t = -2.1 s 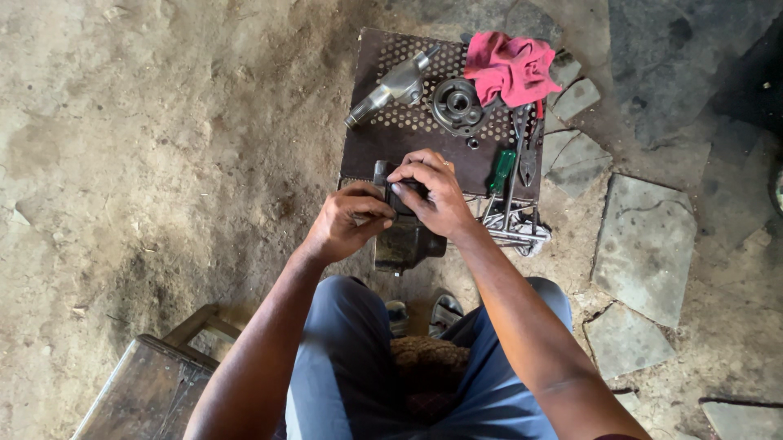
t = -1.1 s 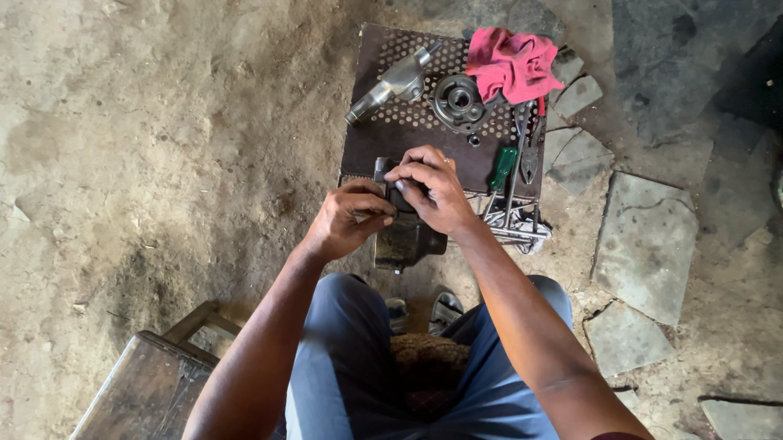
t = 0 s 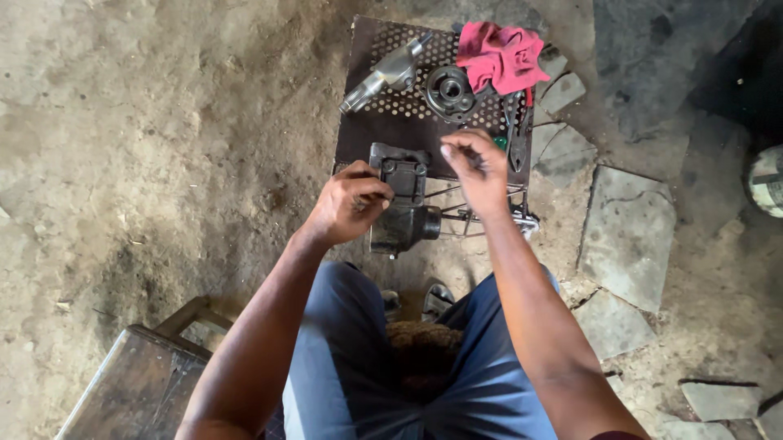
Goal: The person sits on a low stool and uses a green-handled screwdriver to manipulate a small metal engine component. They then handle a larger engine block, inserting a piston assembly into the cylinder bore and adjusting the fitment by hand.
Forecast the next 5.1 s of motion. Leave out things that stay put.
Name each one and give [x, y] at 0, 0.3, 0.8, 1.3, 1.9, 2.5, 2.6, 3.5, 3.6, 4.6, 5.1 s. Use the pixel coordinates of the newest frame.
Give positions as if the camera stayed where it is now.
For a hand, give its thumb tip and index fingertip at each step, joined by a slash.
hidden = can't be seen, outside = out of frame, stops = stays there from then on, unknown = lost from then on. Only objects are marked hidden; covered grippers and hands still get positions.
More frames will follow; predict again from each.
dark cast metal housing: [401, 202] [400, 201] [400, 199] [402, 199] [403, 196] [403, 196] [404, 196] [389, 194] stops
left hand: [382, 204]/[388, 195] [383, 203]/[385, 194] [386, 200]/[386, 192] [386, 200]/[386, 193] [388, 199]/[388, 192] [390, 199]/[389, 191] [390, 199]/[389, 192] [493, 276]/[501, 261] [523, 325]/[546, 300] [358, 141]/[349, 138] [357, 213]/[374, 218]
right hand: [441, 152]/[441, 144] [418, 173]/[420, 161] [419, 169]/[421, 157] [421, 168]/[424, 157] [427, 201]/[431, 188] [420, 199]/[428, 194] [419, 198]/[428, 195] outside outside [441, 180]/[451, 170] [380, 195]/[439, 142]

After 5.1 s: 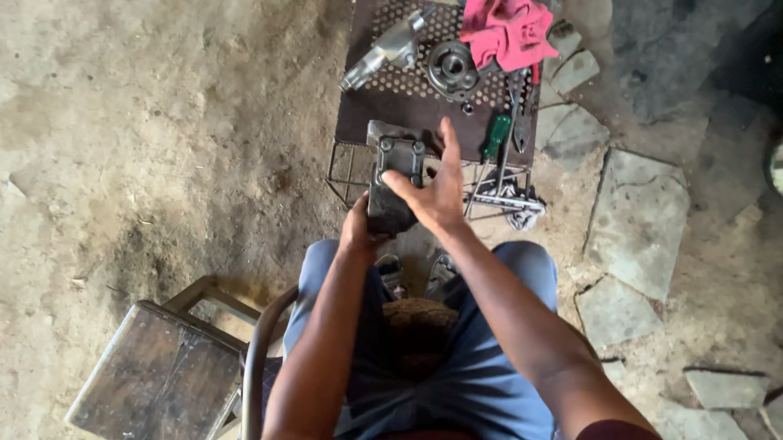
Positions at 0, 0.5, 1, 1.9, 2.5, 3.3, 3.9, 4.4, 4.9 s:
dark cast metal housing: [395, 177] [403, 186] [414, 181] [404, 147] [401, 146] [402, 153] [402, 155] [394, 167] [394, 164]
left hand: [366, 196]/[383, 201] [365, 203]/[393, 207] [378, 200]/[397, 201] [374, 176]/[374, 173] [371, 173]/[371, 166] [372, 182]/[364, 159] [363, 163]/[354, 175] [345, 128]/[332, 134] [343, 132]/[339, 140]
right hand: [390, 177]/[451, 125] [393, 169]/[430, 132] [427, 153]/[449, 140] [447, 136]/[441, 119] [442, 137]/[436, 122] [438, 137]/[436, 127] [446, 138]/[448, 131] [456, 145]/[446, 148] [447, 151]/[442, 153]

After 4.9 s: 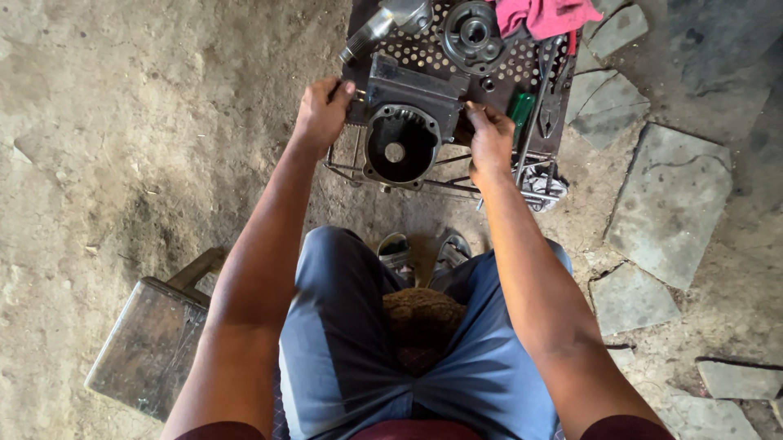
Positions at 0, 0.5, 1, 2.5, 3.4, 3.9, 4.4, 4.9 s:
dark cast metal housing: [409, 121] [403, 109] [399, 112] [404, 111] [400, 110] [402, 109] [408, 111] [431, 133]
left hand: [350, 83]/[346, 93] [347, 86]/[351, 91] [347, 80]/[350, 98] [345, 83]/[344, 107] [346, 74]/[342, 107] [347, 85]/[348, 93] [372, 63]/[362, 60] [512, 266]/[517, 242]
right hand: [471, 105]/[465, 108] [466, 100]/[466, 101] [467, 104]/[466, 104] [465, 103]/[465, 98] [464, 103]/[466, 99] [466, 104]/[467, 100] [473, 100]/[470, 98] [483, 94]/[484, 89]

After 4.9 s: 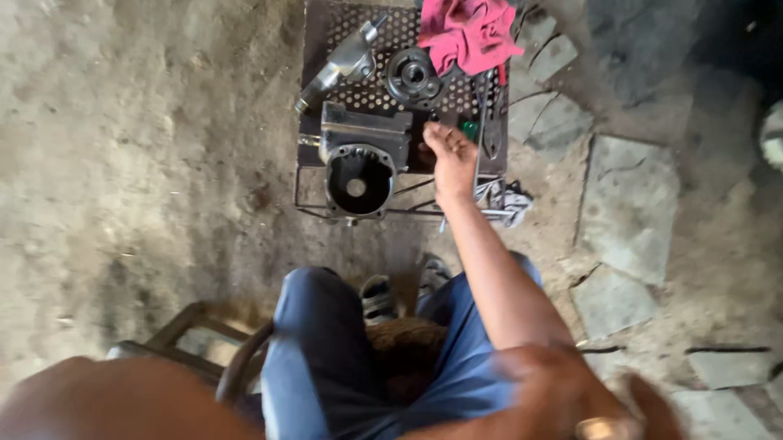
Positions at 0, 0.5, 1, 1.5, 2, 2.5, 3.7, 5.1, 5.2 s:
shiny steel shaft with roller: [344, 61] [344, 61] [344, 61] [344, 61] [344, 61] [353, 66] [238, 201] [320, 292] [320, 295]
green-handled screwdriver: [470, 131] [470, 131] [470, 131] [470, 131] [470, 131] [470, 131] [470, 131] [409, 423] [412, 423]
left hand: [459, 289]/[462, 267] [454, 297]/[459, 273] [471, 330]/[480, 303] [464, 328]/[478, 300] [426, 148]/[433, 110] [381, 92]/[339, 36] [180, 180]/[253, 164] [281, 277]/[338, 257] [282, 279]/[337, 258]
right hand: [430, 135]/[430, 130] [433, 140]/[434, 132] [433, 134]/[433, 125] [433, 136]/[432, 128] [437, 146]/[440, 124] [491, 142]/[493, 136] [495, 189]/[519, 189] [373, 368]/[385, 372] [378, 364]/[391, 368]

